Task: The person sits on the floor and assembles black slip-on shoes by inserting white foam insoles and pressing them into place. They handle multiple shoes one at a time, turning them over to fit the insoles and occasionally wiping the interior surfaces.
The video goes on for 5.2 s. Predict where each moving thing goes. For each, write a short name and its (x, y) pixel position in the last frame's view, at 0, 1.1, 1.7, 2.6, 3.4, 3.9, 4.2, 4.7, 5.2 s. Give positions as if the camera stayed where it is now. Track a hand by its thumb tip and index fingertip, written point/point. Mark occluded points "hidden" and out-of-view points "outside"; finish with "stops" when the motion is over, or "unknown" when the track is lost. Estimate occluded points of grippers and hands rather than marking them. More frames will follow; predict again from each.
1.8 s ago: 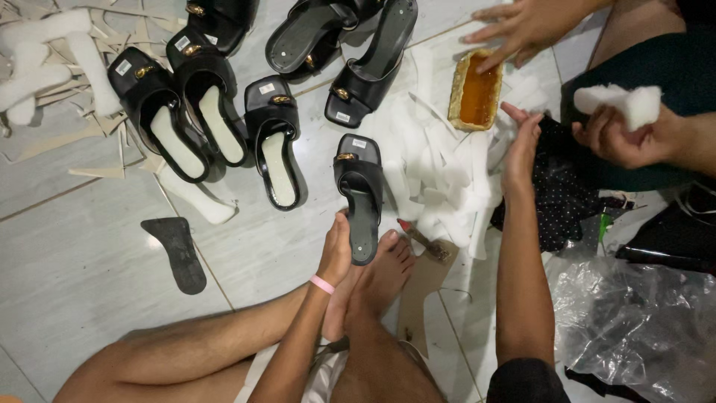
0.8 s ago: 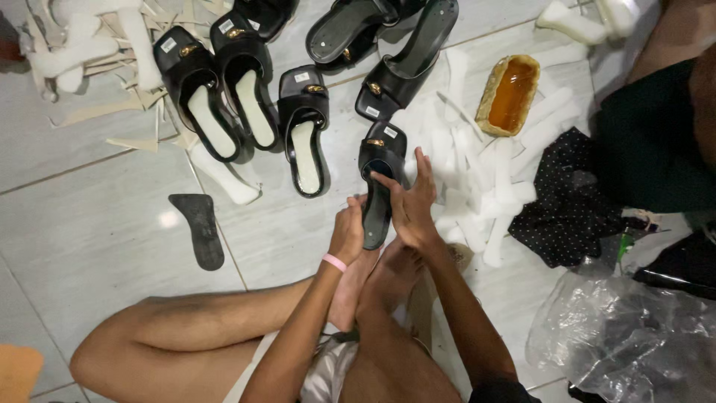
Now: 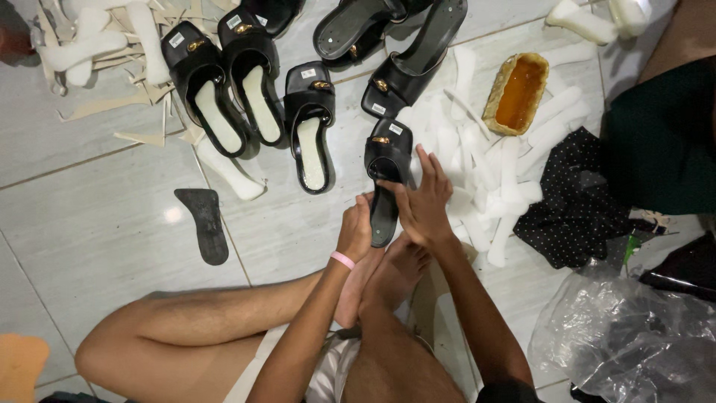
left hand: (360, 194)/(380, 194) (357, 196)/(375, 196) (359, 195)/(379, 194) (357, 197)/(379, 196) (364, 199)/(380, 194) (393, 248)/(379, 194) (393, 249)/(380, 194) (395, 248)/(380, 193) (388, 242)/(382, 191)
right hand: (397, 188)/(381, 182) (395, 192)/(383, 184) (392, 183)/(378, 178) (388, 187)/(378, 178) (410, 192)/(395, 181) (515, 112)/(506, 106) (538, 112)/(526, 101) (555, 128)/(543, 116) (415, 214)/(402, 199)

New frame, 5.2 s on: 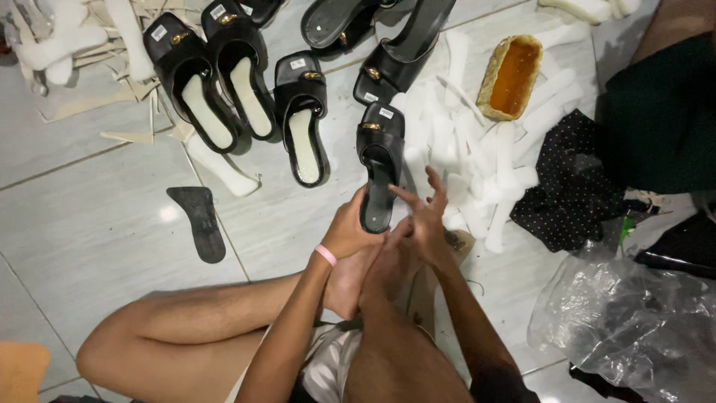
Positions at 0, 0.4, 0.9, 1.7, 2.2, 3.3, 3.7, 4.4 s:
black slip-on sandal with gold buckle: (379, 165) (380, 164) (378, 164) (379, 164) (379, 164) (379, 163) (379, 166) (361, 244)
left hand: (386, 233)/(378, 182) (384, 234)/(374, 181) (385, 236)/(373, 179) (384, 233)/(374, 179) (385, 233)/(373, 179) (385, 234)/(376, 183) (386, 240)/(374, 176) (305, 198)/(326, 186)
right hand: (412, 204)/(398, 188) (402, 200)/(380, 187) (390, 214)/(374, 202) (393, 200)/(380, 184) (387, 203)/(376, 189) (386, 213)/(374, 201) (487, 173)/(495, 151) (510, 105)/(509, 103)

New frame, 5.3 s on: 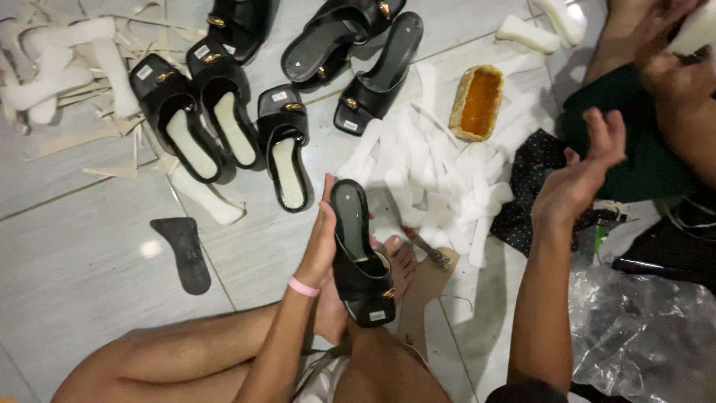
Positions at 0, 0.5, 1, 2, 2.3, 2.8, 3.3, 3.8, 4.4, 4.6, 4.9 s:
left hand: (319, 200)/(327, 175) (326, 226)/(337, 195) (329, 237)/(340, 197) (333, 242)/(345, 199) (330, 242)/(341, 199) (328, 247)/(337, 200) (335, 249)/(340, 200) (335, 251)/(340, 199) stops
right hand: (619, 156)/(612, 115) (496, 186)/(469, 155) (396, 227)/(368, 208) (388, 227)/(374, 200) (389, 229)/(377, 201) (387, 236)/(376, 207) (373, 231)/(366, 196) (386, 231)/(379, 201) (365, 234)/(362, 199) (367, 239)/(360, 203) (374, 227)/(367, 197)

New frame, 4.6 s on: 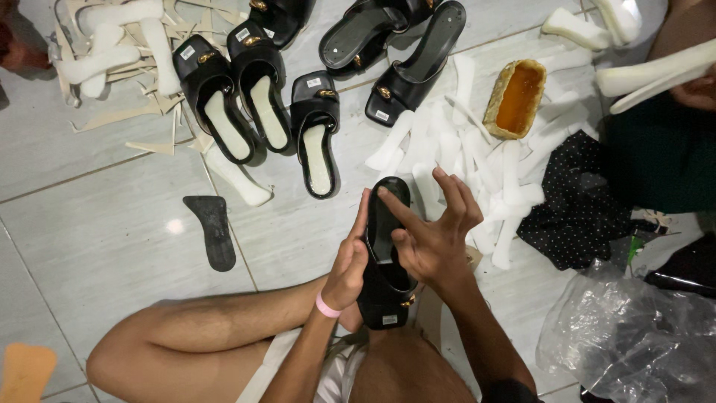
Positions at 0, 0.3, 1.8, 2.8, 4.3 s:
left hand: (358, 240)/(365, 189) (360, 243)/(366, 191) (358, 244)/(372, 190) (359, 242)/(369, 189) (337, 229)/(362, 183)
right hand: (393, 229)/(388, 193) (401, 218)/(395, 188) (398, 231)/(390, 194) (398, 250)/(389, 215) (387, 250)/(373, 225)

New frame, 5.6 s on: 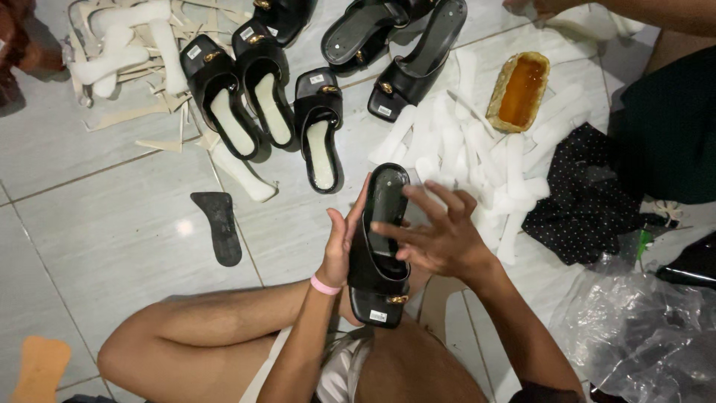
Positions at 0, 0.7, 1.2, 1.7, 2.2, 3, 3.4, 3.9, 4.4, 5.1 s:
black slip-on sandal with gold buckle: (381, 246) (380, 253) (341, 193) (340, 211) (338, 214) (340, 215) (334, 215) (338, 217) (329, 215) (327, 215)
left hand: (326, 210)/(372, 175) (329, 210)/(381, 184) (273, 227)/(336, 169) (285, 205)/(351, 177) (288, 213)/(341, 180) (308, 223)/(339, 171) (309, 214)/(339, 178) (319, 217)/(345, 181) (311, 220)/(335, 175) (300, 218)/(327, 174)
right hand: (390, 255)/(375, 225) (447, 195)/(430, 147) (460, 229)/(439, 188) (525, 116)/(516, 109) (541, 111)/(535, 99) (511, 239)/(474, 189) (384, 246)/(365, 214) (377, 236)/(366, 212) (377, 258)/(369, 220) (397, 279)/(383, 240)

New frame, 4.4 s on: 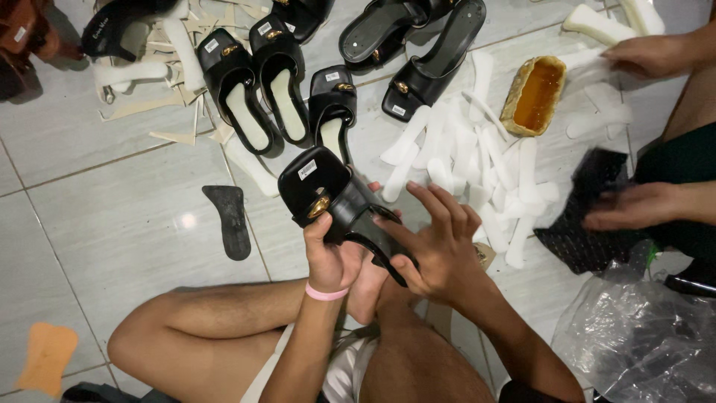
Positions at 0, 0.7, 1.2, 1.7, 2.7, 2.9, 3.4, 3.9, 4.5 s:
black slip-on sandal with gold buckle: (342, 213) (340, 212) (335, 212) (329, 211) (322, 211) (319, 211) (320, 211) (332, 217) (340, 219)
left hand: (325, 217)/(349, 173) (314, 214)/(341, 172) (310, 213)/(336, 169) (302, 218)/(328, 168) (291, 210)/(320, 164) (285, 210)/(316, 163) (284, 203)/(322, 161) (308, 218)/(336, 172) (322, 224)/(347, 179)
right hand: (390, 256)/(381, 219) (410, 278)/(395, 239) (394, 265)/(380, 233) (398, 263)/(382, 232) (396, 273)/(385, 240) (406, 296)/(390, 254) (407, 288)/(394, 249) (388, 264)/(372, 228) (371, 253)/(357, 223)

